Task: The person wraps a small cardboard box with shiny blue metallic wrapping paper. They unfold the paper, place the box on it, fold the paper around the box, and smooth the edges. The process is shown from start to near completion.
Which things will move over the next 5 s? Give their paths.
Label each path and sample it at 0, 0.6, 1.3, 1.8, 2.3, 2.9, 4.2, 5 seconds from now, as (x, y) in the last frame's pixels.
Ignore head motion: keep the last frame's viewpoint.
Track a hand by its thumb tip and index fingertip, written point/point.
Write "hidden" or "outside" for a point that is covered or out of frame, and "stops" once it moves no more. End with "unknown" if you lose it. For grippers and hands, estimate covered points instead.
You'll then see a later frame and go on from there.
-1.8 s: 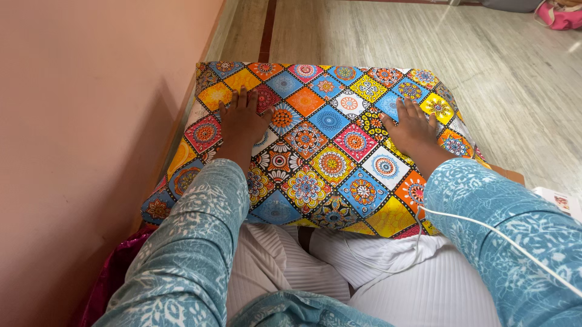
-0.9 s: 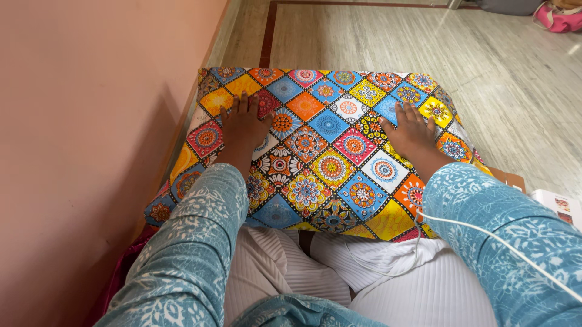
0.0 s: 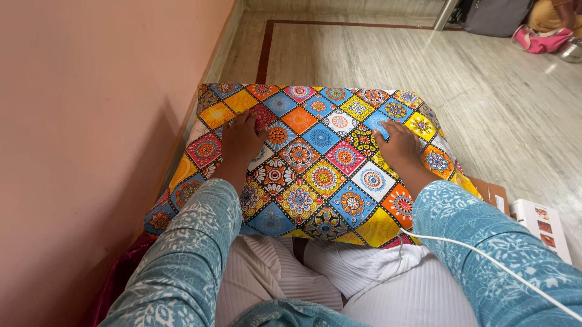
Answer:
left hand: (266, 128)/(254, 114) (262, 127)/(255, 122) (234, 170)/(224, 151) (222, 158)/(222, 148) (208, 157)/(207, 143) (139, 301)/(110, 279) (299, 175)/(300, 156) (266, 174)/(263, 172)
right hand: (375, 133)/(383, 123) (376, 132)/(382, 124) (373, 133)/(380, 124) (380, 129)/(384, 126) (347, 155)/(349, 142) (336, 162)/(336, 148) (524, 223)/(523, 207) outside

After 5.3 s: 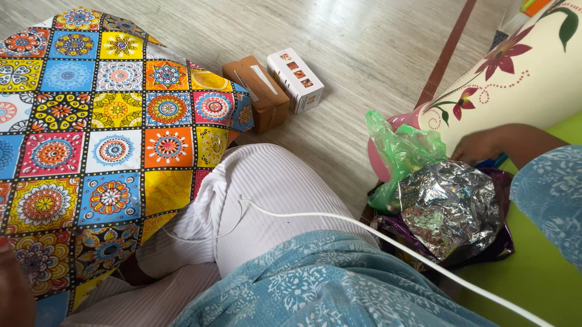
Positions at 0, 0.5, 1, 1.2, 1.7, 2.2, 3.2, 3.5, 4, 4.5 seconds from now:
blue metallic wrapping paper with silver back: (491, 163) (491, 163) (491, 163) (477, 180) (473, 178) (474, 184) (388, 79) (388, 85) (356, 73) outside
crumpled purple and silver foil sheet: (447, 213) (443, 259) (427, 224) (427, 224) (427, 224) (427, 224) (427, 224) (427, 224) (427, 224) hidden
left hand: (14, 252)/(15, 242) (1, 254)/(3, 240) outside/(2, 243) outside/(0, 240) (4, 250)/(1, 241) (2, 253)/(0, 247) (6, 249)/(7, 242) (8, 249)/(8, 242) (1, 255)/outside outside
right hand: (461, 169)/(453, 164) (423, 241)/(433, 241) (481, 174)/(488, 176) (484, 167)/(488, 165) (481, 178)/(487, 177) (462, 162)/(467, 159) (379, 56)/(384, 57) (365, 68)/(370, 66) (313, 27)/(315, 18) (34, 127)/outside

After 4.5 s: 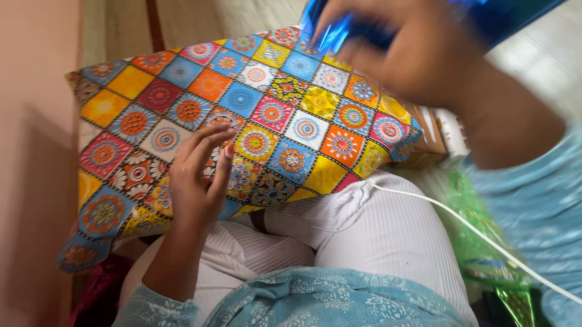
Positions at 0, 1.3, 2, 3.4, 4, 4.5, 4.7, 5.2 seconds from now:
blue metallic wrapping paper with silver back: (473, 20) (315, 88) (254, 41) (223, 64) (224, 74) (234, 71) (235, 76) (235, 82)
left hand: (228, 150)/(231, 136) (196, 69)/(192, 73) (106, 82)/(103, 78) (105, 147)/(90, 113) (104, 157)/(73, 114) (107, 157)/(78, 119) (97, 153)/(71, 114) (84, 154)/(84, 132)
right hand: (351, 80)/(343, 53) (255, 208)/(225, 165) (307, 82)/(295, 57) (334, 90)/(330, 81) (365, 59)/(369, 50) (379, 65)/(377, 65) (393, 55)/(394, 43) (396, 63)/(394, 58)

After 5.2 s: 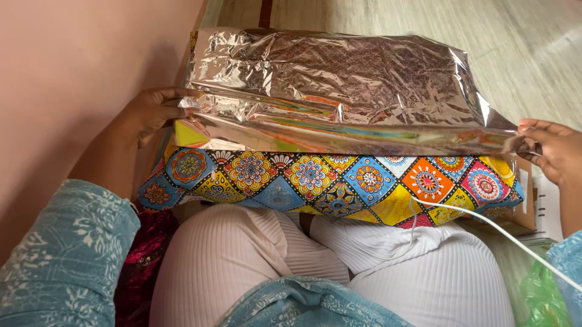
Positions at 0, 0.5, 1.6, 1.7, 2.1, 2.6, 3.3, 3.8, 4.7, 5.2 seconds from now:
left hand: (190, 113)/(196, 93) (187, 122)/(185, 89) (260, 77)/(242, 52) (256, 79)/(235, 53) (249, 83)/(227, 58) (249, 86)/(228, 60) (247, 89)/(226, 64) (250, 79)/(223, 64) (253, 81)/(231, 67) (254, 78)/(231, 63)
right hand: (524, 131)/(523, 125) (516, 153)/(508, 145) (419, 101)/(421, 74) (420, 100)/(423, 72) (415, 106)/(423, 82) (415, 105)/(423, 81) (414, 104)/(423, 80) (415, 103)/(425, 78) (433, 76)/(447, 58) (555, 104)/(564, 98)

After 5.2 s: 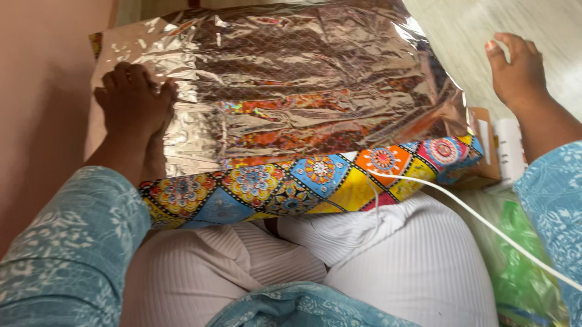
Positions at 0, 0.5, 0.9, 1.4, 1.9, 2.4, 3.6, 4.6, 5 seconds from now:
blue metallic wrapping paper with silver back: (277, 91) (287, 92) (283, 93) (271, 97) (219, 102) (171, 109) (179, 107) stops
small brown cardboard box: (479, 150) (480, 146) (478, 143) (531, 87) hidden (206, 53) (204, 70) (191, 76) (198, 72)
left hand: (172, 85)/(140, 74) (167, 87)/(138, 78) (164, 85)/(135, 76) (165, 91)/(138, 76) (166, 87)/(132, 73) (168, 85)/(132, 70) (167, 83)/(128, 65) stops
right hand: (491, 48)/(499, 40) (472, 144)/(492, 129) (453, 166)/(482, 136) (512, 99)/(567, 76) (424, 16)/outside (259, 58)/outside (230, 55)/(254, 17) (294, 18)/(293, 18) (224, 46)/outside

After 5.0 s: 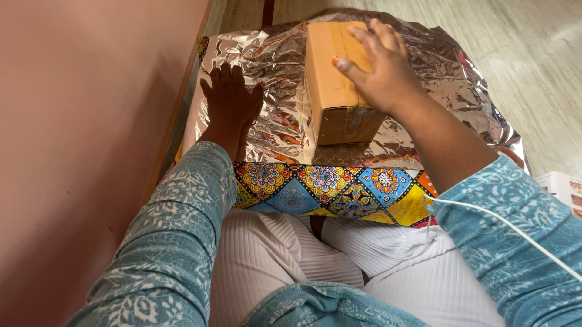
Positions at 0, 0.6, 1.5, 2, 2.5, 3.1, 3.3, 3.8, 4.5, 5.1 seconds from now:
blue metallic wrapping paper with silver back: (346, 98) (346, 98) (346, 98) (346, 98) (346, 98) (346, 98) (366, 109) (365, 111) (408, 102) (438, 101)
small brown cardboard box: (346, 80) (334, 65) (334, 78) (335, 82) (346, 82) (346, 87) (347, 89) (347, 88) (344, 89) (345, 95)
left hand: (261, 87)/(235, 68) (261, 87)/(234, 69) (260, 86)/(233, 69) (259, 88)/(233, 70) (261, 89)/(235, 68) (255, 80)/(233, 75) (237, 70)/(219, 71) (212, 89)/(202, 92) (229, 16)/(228, 22) outside
right hand: (336, 63)/(351, 26) (350, 46)/(350, 25) (299, 82)/(306, 43) (301, 79)/(313, 43) (314, 80)/(327, 42) (313, 73)/(326, 43) (316, 79)/(326, 46) (317, 82)/(327, 47) (313, 80)/(324, 48) (318, 75)/(326, 52)

